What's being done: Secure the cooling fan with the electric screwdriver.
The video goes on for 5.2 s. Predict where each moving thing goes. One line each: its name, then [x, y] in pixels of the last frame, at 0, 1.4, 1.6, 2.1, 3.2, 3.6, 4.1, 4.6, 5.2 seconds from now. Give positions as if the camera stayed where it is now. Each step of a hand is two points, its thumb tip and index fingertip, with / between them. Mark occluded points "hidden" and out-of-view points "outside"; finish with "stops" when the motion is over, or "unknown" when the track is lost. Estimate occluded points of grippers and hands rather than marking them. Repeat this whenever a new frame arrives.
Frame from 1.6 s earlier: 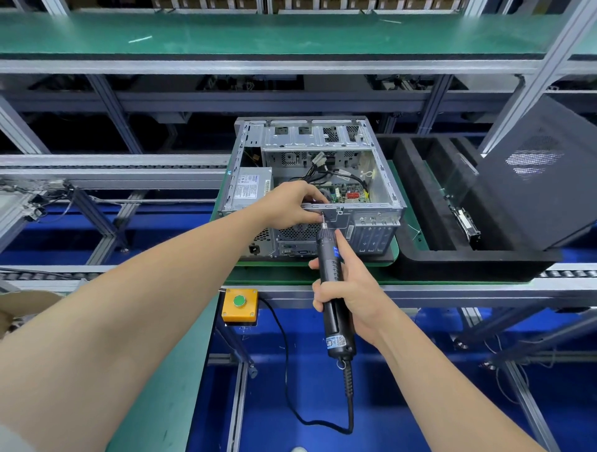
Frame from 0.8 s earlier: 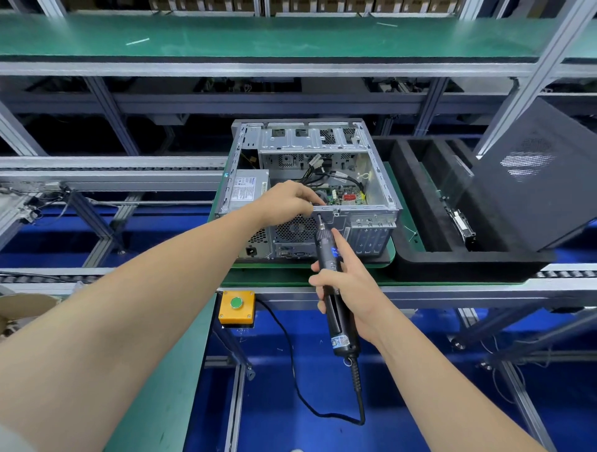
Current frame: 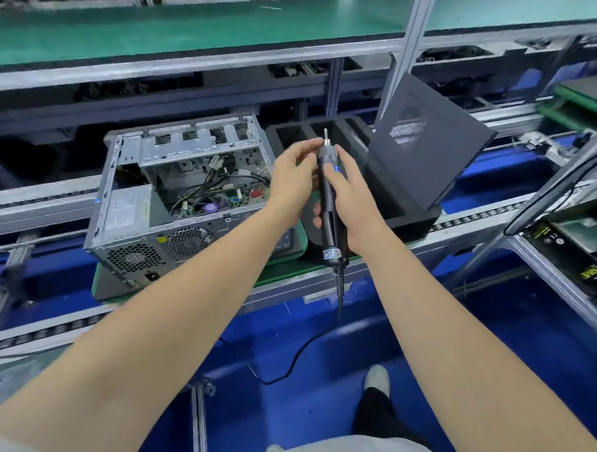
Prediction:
black electric screwdriver: [331, 203] [347, 179] [350, 176] [352, 176] [326, 150] [261, 193] [222, 267] [213, 332] [185, 345]
small black screw: hidden hidden hidden hidden [288, 97] [212, 134] [179, 206] [173, 238] [167, 275]
left hand: [308, 160]/[322, 146] [328, 216]/[327, 216] [331, 217]/[332, 217] [328, 207]/[326, 209] [292, 96]/[297, 102] [214, 131]/[221, 136] [182, 202]/[185, 205] [190, 276]/[199, 278] [183, 285]/[181, 275]
right hand: [324, 168]/[331, 148] [338, 163]/[337, 147] [342, 161]/[341, 145] [344, 161]/[342, 146] [315, 137]/[305, 103] [238, 179]/[226, 138] [192, 250]/[202, 234] [197, 361]/[188, 306] [167, 370]/[164, 296]

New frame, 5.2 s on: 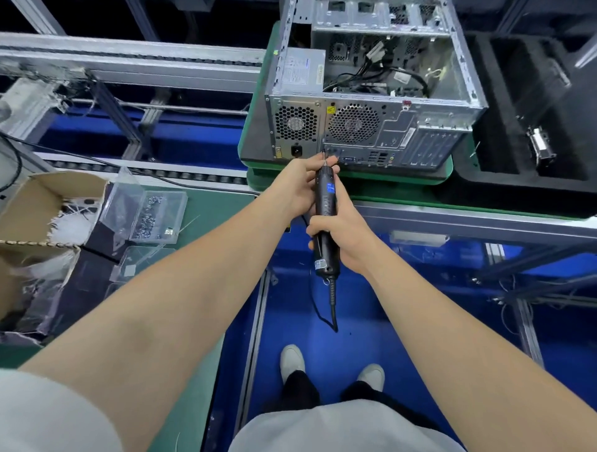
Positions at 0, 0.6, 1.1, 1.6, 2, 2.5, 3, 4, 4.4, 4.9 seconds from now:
black electric screwdriver: [326, 219] [324, 212] [327, 211] [326, 207] [326, 208] [325, 207] [330, 218] [402, 210] [525, 202] [582, 154]
left hand: [330, 167]/[328, 157] [330, 162]/[328, 152] [330, 162]/[329, 151] [330, 157]/[338, 160] [328, 159]/[330, 151] [330, 156]/[334, 154] [317, 152]/[320, 153] [418, 106]/[423, 102] [491, 170]/[511, 169] [473, 152]/[478, 155]
right hand: [306, 233]/[317, 169] [305, 226]/[320, 162] [308, 224]/[322, 160] [306, 220]/[321, 156] [306, 220]/[324, 158] [307, 219]/[319, 160] [308, 227]/[328, 173] [383, 203]/[415, 161] [514, 188]/[555, 155] [566, 150]/[591, 111]

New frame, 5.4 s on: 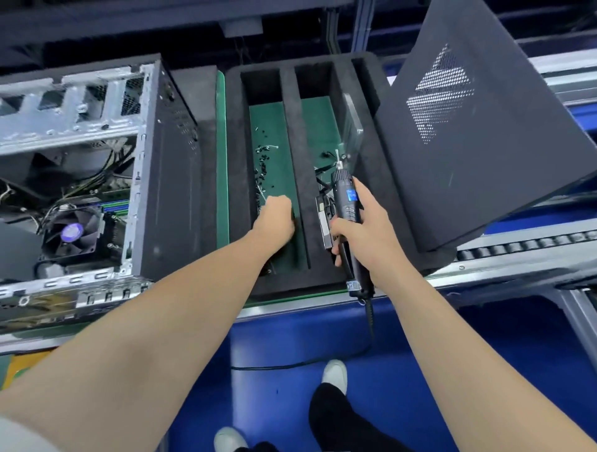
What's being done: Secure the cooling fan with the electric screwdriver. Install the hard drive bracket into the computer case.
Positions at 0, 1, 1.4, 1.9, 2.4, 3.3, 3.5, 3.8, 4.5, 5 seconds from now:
black electric screwdriver: [351, 229] outside outside outside outside outside outside outside outside outside
small black screw: hidden [99, 237] outside [6, 348] [22, 354] [6, 356] [7, 355] [7, 353] hidden hidden
left hand: [282, 218]/[286, 220] [94, 245]/[104, 226] outside [6, 348]/[8, 348] [54, 351]/[70, 335] [58, 346]/[64, 334] [59, 343]/[81, 319] [46, 350]/[72, 326] [54, 343]/[66, 337] outside
right hand: [334, 226]/[346, 177] [110, 383]/[124, 290] outside outside/[8, 393] outside/[36, 368] outside/[44, 356] outside/[43, 356] outside/[44, 351] [12, 431]/[50, 357] outside

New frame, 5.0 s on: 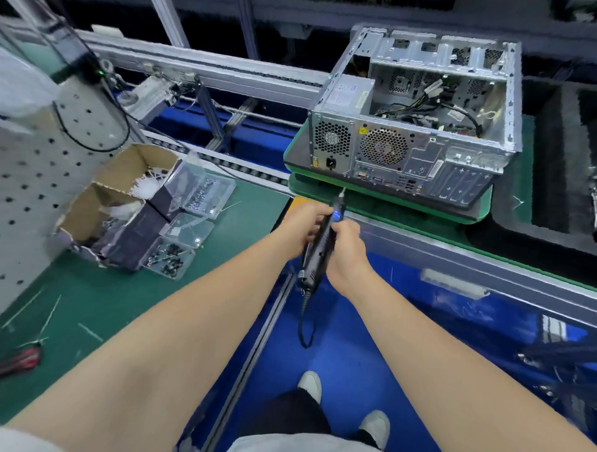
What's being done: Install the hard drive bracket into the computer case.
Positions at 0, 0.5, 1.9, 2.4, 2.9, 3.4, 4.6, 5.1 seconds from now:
black electric screwdriver: [323, 242] [208, 213] [220, 231] hidden hidden hidden hidden hidden
hard drive with green circuit board: outside outside outside outside outside outside [449, 100] [457, 99]
left hand: [330, 212]/[329, 218] [231, 211]/[231, 207] [319, 69]/[331, 57] [596, 72]/outside [593, 179]/[583, 187] outside [443, 89]/[444, 95] [453, 86]/[456, 89]
right hand: [328, 229]/[323, 225] [230, 218]/[236, 214] [334, 72]/[323, 78] outside outside outside [473, 105]/[459, 104] [469, 105]/[468, 108]

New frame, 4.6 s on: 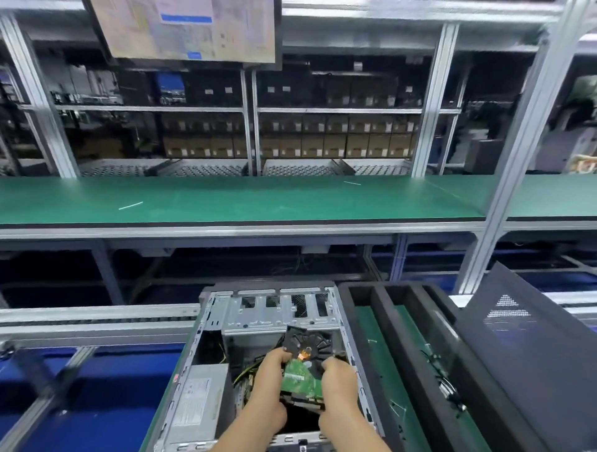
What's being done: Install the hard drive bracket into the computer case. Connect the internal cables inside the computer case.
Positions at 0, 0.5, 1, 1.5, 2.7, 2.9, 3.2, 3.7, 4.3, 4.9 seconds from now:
hard drive with green circuit board: [305, 367] [313, 357] [318, 356] [318, 345] [314, 335] stops
left hand: [295, 363]/[299, 368] [304, 349]/[307, 352] [302, 339]/[313, 346] [300, 339]/[305, 338] [298, 343]/[292, 343] [299, 343]/[293, 342] [298, 343]/[292, 342] [303, 340]/[297, 339] [308, 335]/[294, 337] [310, 335]/[298, 338]
right hand: [327, 368]/[315, 367] [324, 364]/[324, 363] [331, 364]/[330, 368] [332, 366]/[340, 367] [327, 342]/[328, 346] [324, 345]/[331, 350] [314, 352]/[321, 351] [313, 347]/[313, 345] [312, 345]/[307, 347] [313, 345]/[308, 347]

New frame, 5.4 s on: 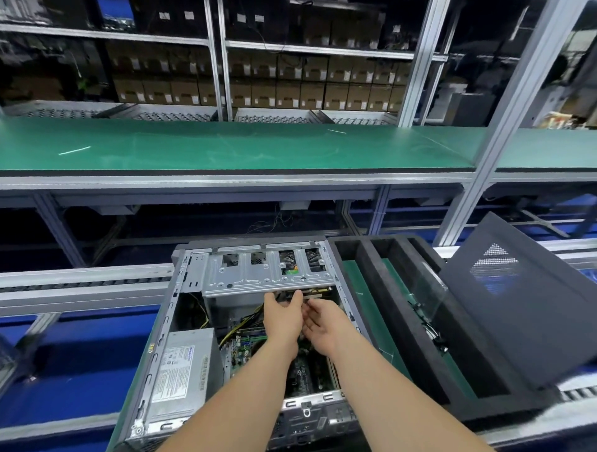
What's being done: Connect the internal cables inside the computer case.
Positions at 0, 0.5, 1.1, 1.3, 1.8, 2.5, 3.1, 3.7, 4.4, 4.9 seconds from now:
black data cable with white tag: [430, 332] [430, 332] [430, 332] [430, 332] [421, 320] [433, 300] [421, 280] [423, 289] [374, 276] [325, 302]
left hand: [298, 291]/[285, 297] [291, 290]/[298, 295] [425, 310]/[439, 303] [421, 329]/[433, 323] [425, 340]/[431, 328] [434, 283]/[438, 291] [431, 275]/[440, 285] [435, 292]/[444, 300] [359, 285]/[362, 289] [303, 296]/[318, 286]
right hand: [306, 304]/[299, 306] [301, 292]/[292, 295] [444, 296]/[441, 304] [456, 348]/[447, 348] [431, 336]/[424, 328] [447, 306]/[439, 302] [435, 284]/[425, 284] [424, 283]/[418, 281] [394, 246]/[385, 241] [326, 277]/[320, 275]

